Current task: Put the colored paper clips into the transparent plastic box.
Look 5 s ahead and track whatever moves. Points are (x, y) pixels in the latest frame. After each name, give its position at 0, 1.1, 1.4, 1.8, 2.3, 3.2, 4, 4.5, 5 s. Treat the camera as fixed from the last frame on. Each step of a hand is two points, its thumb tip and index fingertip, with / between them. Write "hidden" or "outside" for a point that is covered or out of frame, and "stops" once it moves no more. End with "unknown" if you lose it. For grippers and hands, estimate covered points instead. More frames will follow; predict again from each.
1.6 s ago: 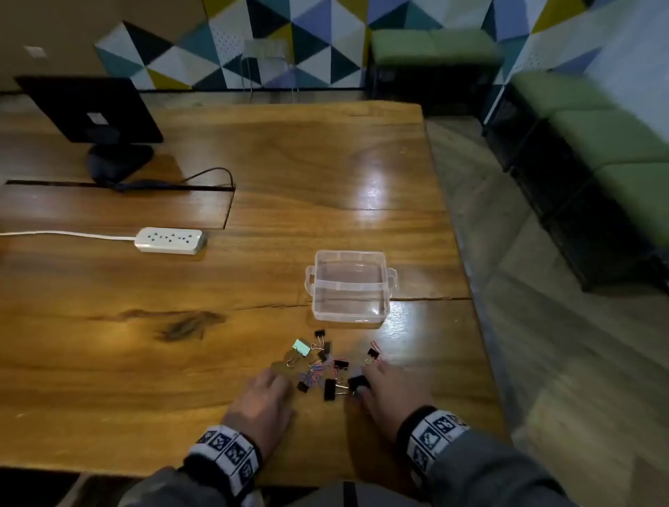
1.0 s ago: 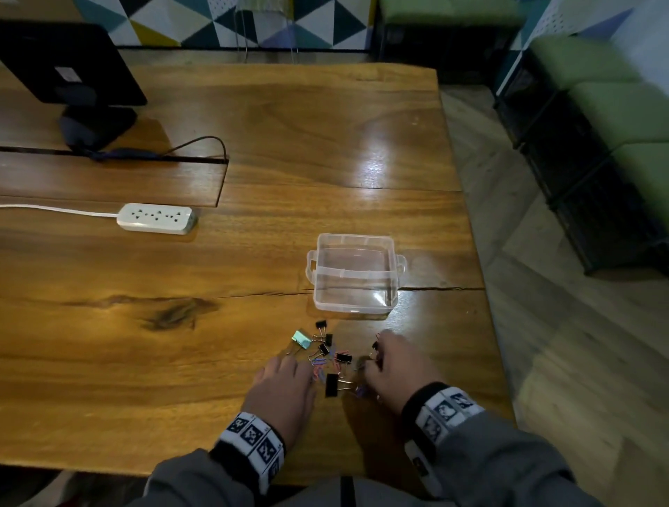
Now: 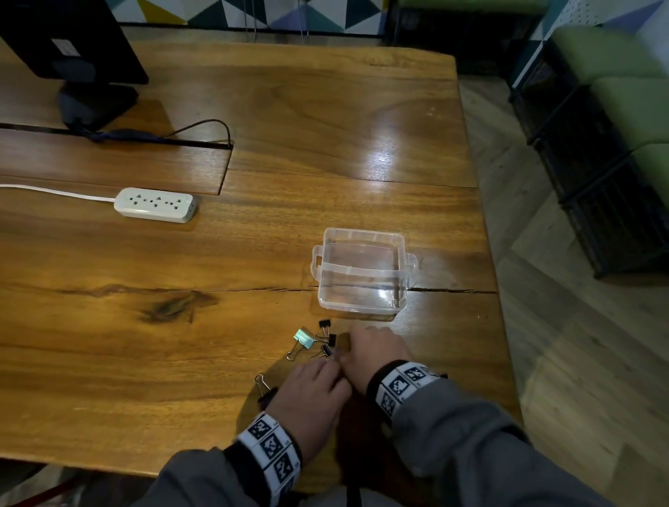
colored paper clips: (338, 383) (338, 383) (328, 358) (367, 376) (359, 379) hidden (361, 364) (361, 283) (361, 283)
left hand: (337, 412)/(342, 393) (307, 366)/(306, 353) (356, 406)/(357, 369) (347, 432)/(342, 384) (315, 411)/(318, 379) (332, 376)/(342, 359) (332, 376)/(345, 359) (340, 287)/(341, 284) (344, 375)/(345, 358)
right hand: (339, 345)/(349, 341) (368, 376)/(361, 352) (366, 363)/(362, 356) (401, 358)/(395, 341) (398, 414)/(399, 388) (347, 374)/(345, 359) (378, 344)/(379, 342) (397, 288)/(396, 282) (379, 408)/(370, 385)

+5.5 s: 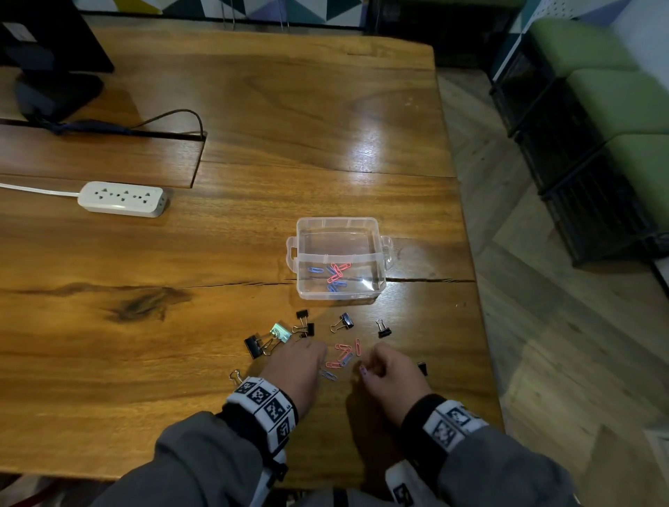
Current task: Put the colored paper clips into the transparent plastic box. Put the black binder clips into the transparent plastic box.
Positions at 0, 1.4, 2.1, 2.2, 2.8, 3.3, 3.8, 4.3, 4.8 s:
wide black binder clip: (237, 378) (237, 378) (237, 378) (237, 378) (237, 378) (237, 378) (237, 378) (243, 387) (247, 393)
left hand: (316, 365)/(324, 365) (329, 358)/(330, 358) (301, 308)/(309, 304) (315, 351)/(308, 348) (323, 369)/(326, 366) (322, 368)/(331, 356) (324, 370)/(325, 374) (309, 280)/(316, 279) (265, 401)/(246, 379)
right hand: (362, 376)/(357, 371) (345, 361)/(344, 363) (374, 315)/(373, 316) (365, 358)/(364, 349) (363, 360)/(357, 361) (337, 344)/(341, 341) (343, 362)/(340, 362) (367, 277)/(368, 269) (376, 344)/(364, 328)

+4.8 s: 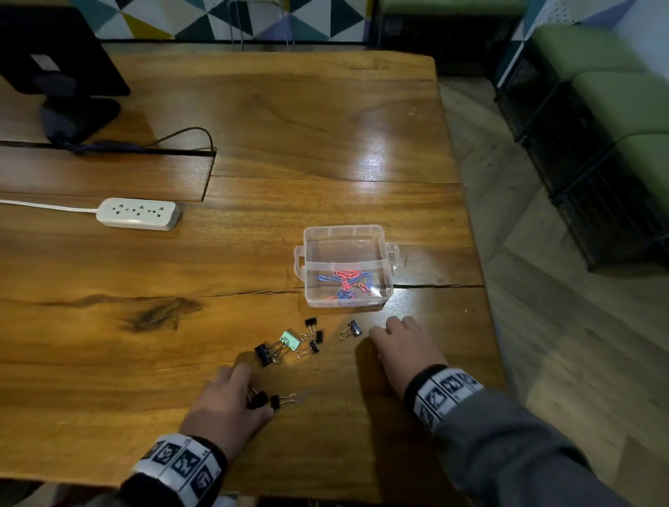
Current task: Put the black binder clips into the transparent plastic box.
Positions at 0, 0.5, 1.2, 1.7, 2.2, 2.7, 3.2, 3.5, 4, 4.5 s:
large black binder clip: (428, 377) (428, 377) (428, 377) (426, 373) (425, 370) (389, 331) (393, 269) (383, 263) (369, 254) (369, 254)
wide black binder clip: (257, 399) hidden hidden hidden hidden hidden hidden hidden (333, 253) (333, 253)
medium black binder clip: (263, 354) (263, 354) (263, 354) (263, 354) (262, 354) (255, 353) (303, 255) (308, 256) (317, 256) (317, 256)
small black binder clip: (276, 401) (276, 401) (279, 402) (280, 386) hidden hidden hidden hidden (344, 239) (344, 239)
left hand: (276, 408)/(256, 387) (266, 403)/(262, 389) (290, 410)/(284, 398) (281, 387)/(279, 393) (280, 364)/(264, 347) (272, 361)/(255, 350) (311, 267)/(297, 255) (337, 245)/(326, 223) (308, 348)/(297, 324) (287, 346)/(285, 341)
right hand: (385, 351)/(373, 335) (371, 303)/(373, 303) (307, 407)/(303, 383) (369, 278)/(369, 273) (410, 374)/(419, 366) (374, 340)/(390, 328) (381, 257)/(383, 255) (362, 226)/(363, 230) (354, 341)/(343, 315) (351, 335)/(349, 335)

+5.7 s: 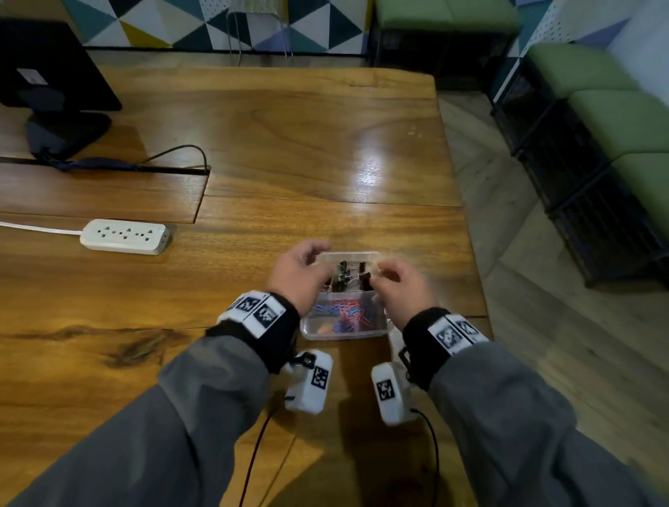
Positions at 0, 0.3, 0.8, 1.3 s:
mint green binder clip: (343, 268) (359, 269) stops
left hand: (332, 267)/(333, 248) (311, 350)/(297, 343) (321, 348)/(319, 345) (339, 352)/(342, 326)
right hand: (373, 276)/(372, 268) (417, 370)/(412, 358) (425, 456)/(433, 450) (440, 453)/(453, 445)

